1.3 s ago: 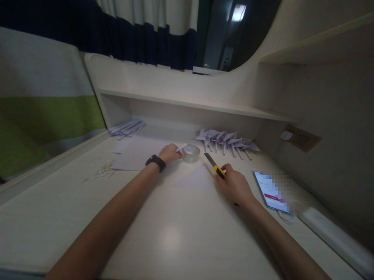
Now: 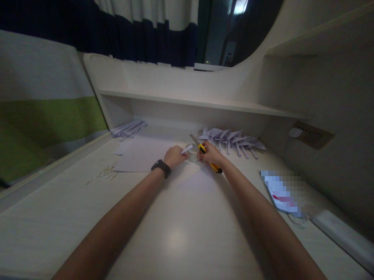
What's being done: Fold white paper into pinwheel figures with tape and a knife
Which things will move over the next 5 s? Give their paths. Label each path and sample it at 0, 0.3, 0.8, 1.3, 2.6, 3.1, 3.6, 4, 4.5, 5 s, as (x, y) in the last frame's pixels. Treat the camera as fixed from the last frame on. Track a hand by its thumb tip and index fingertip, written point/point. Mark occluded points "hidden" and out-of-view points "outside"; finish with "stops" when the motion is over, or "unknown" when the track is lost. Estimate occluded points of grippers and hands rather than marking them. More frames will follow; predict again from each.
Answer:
yellow utility knife: (207, 154) (209, 154) (211, 182) (207, 182) (204, 185) (231, 182) (209, 164) (208, 164) (235, 180) (239, 184)
rolled white paper stick: (186, 149) (186, 149) (186, 149) (186, 149) (188, 149) (187, 149) (185, 149) (177, 141) (182, 140) (188, 166)
left hand: (187, 156)/(183, 158) (187, 156)/(184, 158) (189, 157)/(184, 159) (188, 157)/(184, 158) (183, 154)/(181, 154) (182, 153)/(180, 154) (180, 153)/(178, 153) (172, 147)/(171, 147) (193, 151)/(193, 152) (200, 179)/(201, 176)
right hand: (200, 157)/(200, 149) (200, 152)/(202, 146) (199, 171)/(202, 170) (197, 172)/(200, 172) (193, 177)/(194, 179) (217, 180)/(222, 182) (195, 151)/(197, 156) (195, 152)/(195, 157) (225, 169)/(229, 169) (227, 172)/(232, 171)

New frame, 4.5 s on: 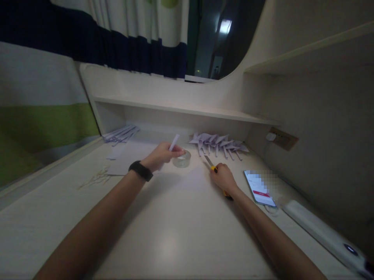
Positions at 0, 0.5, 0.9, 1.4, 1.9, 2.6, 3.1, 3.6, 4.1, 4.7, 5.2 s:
yellow utility knife: (219, 177) (221, 178) (224, 182) stops
rolled white paper stick: (174, 143) (179, 167) (183, 169) (183, 171) (181, 170) (189, 178) (193, 176) (191, 177) (191, 179) stops
left hand: (184, 153)/(183, 154) (190, 178)/(191, 176) (189, 180)/(191, 178) (189, 183)/(191, 182) (192, 184)/(193, 184) (185, 184)/(188, 181) (190, 179)/(188, 183) (187, 177)/(185, 180) (189, 181)/(189, 184) stops
right hand: (213, 169)/(217, 169) (215, 173)/(220, 171) (190, 176)/(192, 176) (192, 179)/(192, 181) (195, 180)/(194, 183) (197, 174)/(204, 162) (199, 173)/(208, 163) (198, 175)/(204, 166) (195, 178)/(197, 181) (194, 179)/(195, 180) (195, 180)/(195, 175)

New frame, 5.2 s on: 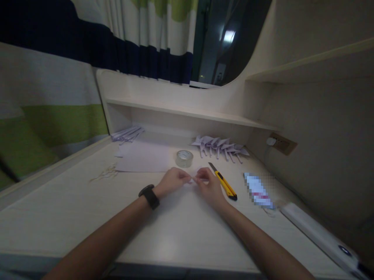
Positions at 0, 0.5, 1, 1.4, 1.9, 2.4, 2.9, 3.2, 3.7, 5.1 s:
rolled white paper stick: (192, 179) (192, 180) (195, 182) (194, 178) (196, 177) (198, 181) (198, 181) (198, 181) (198, 180) (192, 187)
left hand: (191, 179)/(191, 182) (189, 179)/(190, 178) (191, 181)/(193, 182) (192, 180)/(193, 176) (192, 180)/(195, 177) (195, 182)/(200, 179) (196, 182)/(200, 180) (196, 182)/(199, 181) (197, 182)/(200, 179) (187, 185)/(192, 189)
right hand: (196, 179)/(197, 174) (195, 181)/(192, 181) (195, 184)/(195, 186) (198, 180)/(194, 178) (197, 179)/(197, 177) (197, 183)/(195, 179) (195, 182)/(195, 180) (195, 182)/(195, 179) (197, 180)/(196, 180) (194, 187)/(196, 190)

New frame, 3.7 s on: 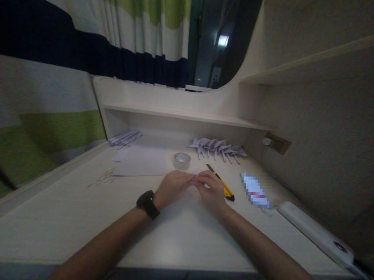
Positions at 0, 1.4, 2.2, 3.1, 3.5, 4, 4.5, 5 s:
rolled white paper stick: (195, 181) (189, 189) (189, 191) (189, 190) (188, 192) (189, 192) (189, 192) (190, 195)
left hand: (194, 184)/(197, 181) (184, 187)/(189, 191) (182, 191)/(184, 194) (179, 190)/(181, 193) (183, 193)/(181, 196) (185, 191)/(184, 194) (181, 190)/(183, 194) (185, 194)/(185, 198)
right hand: (194, 181)/(192, 182) (192, 189)/(194, 192) (192, 193)/(194, 196) (194, 193)/(194, 196) (192, 195)/(196, 201) (193, 193)/(196, 198) (195, 194)/(196, 199) (194, 197)/(198, 205)

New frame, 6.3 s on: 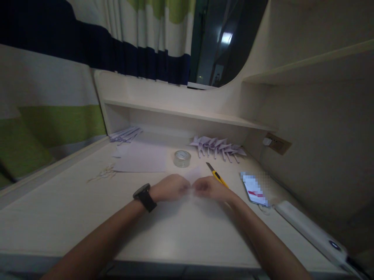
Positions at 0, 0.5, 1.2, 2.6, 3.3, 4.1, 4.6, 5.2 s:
yellow utility knife: (219, 178) (219, 178) (219, 178) (219, 179) (223, 204) (218, 200) (217, 201) (213, 198)
left hand: (188, 191)/(186, 194) (192, 187)/(195, 189) (190, 192)/(191, 191) (185, 195)/(184, 199) (187, 196)/(187, 200) (186, 196)/(188, 201) (186, 196)/(188, 200) (185, 191)/(185, 194)
right hand: (196, 194)/(194, 192) (195, 189)/(194, 188) (197, 193)/(196, 186) (216, 178)/(222, 179) (233, 211)/(216, 199) (230, 203)/(211, 196) (233, 205)/(210, 197) (230, 202)/(208, 198)

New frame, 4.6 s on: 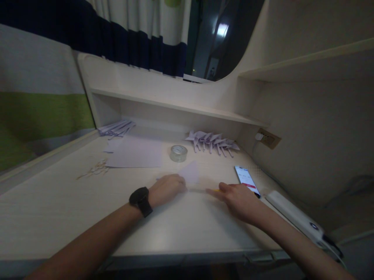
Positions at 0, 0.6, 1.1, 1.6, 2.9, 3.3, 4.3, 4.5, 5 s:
yellow utility knife: (216, 193) (213, 191) (214, 190) (214, 191) (218, 188) (216, 190) (219, 190) (220, 188) (218, 176)
rolled white paper stick: (187, 189) (186, 187) (178, 185) (177, 185) (190, 183) (190, 178) (191, 178) (191, 178) (182, 171)
left hand: (184, 190)/(186, 194) (183, 185)/(183, 188) (185, 190)/(181, 189) (183, 190)/(184, 192) (187, 188)/(183, 191) (189, 179)/(185, 184) (191, 181)/(186, 184) (189, 177)/(184, 182) (186, 172)/(184, 177)
right hand: (230, 197)/(207, 190) (228, 194)/(206, 191) (226, 194)/(205, 191) (226, 194)/(204, 191) (227, 195)/(210, 183) (226, 197)/(210, 186) (229, 198)/(212, 187) (231, 194)/(214, 184) (213, 177)/(209, 168)

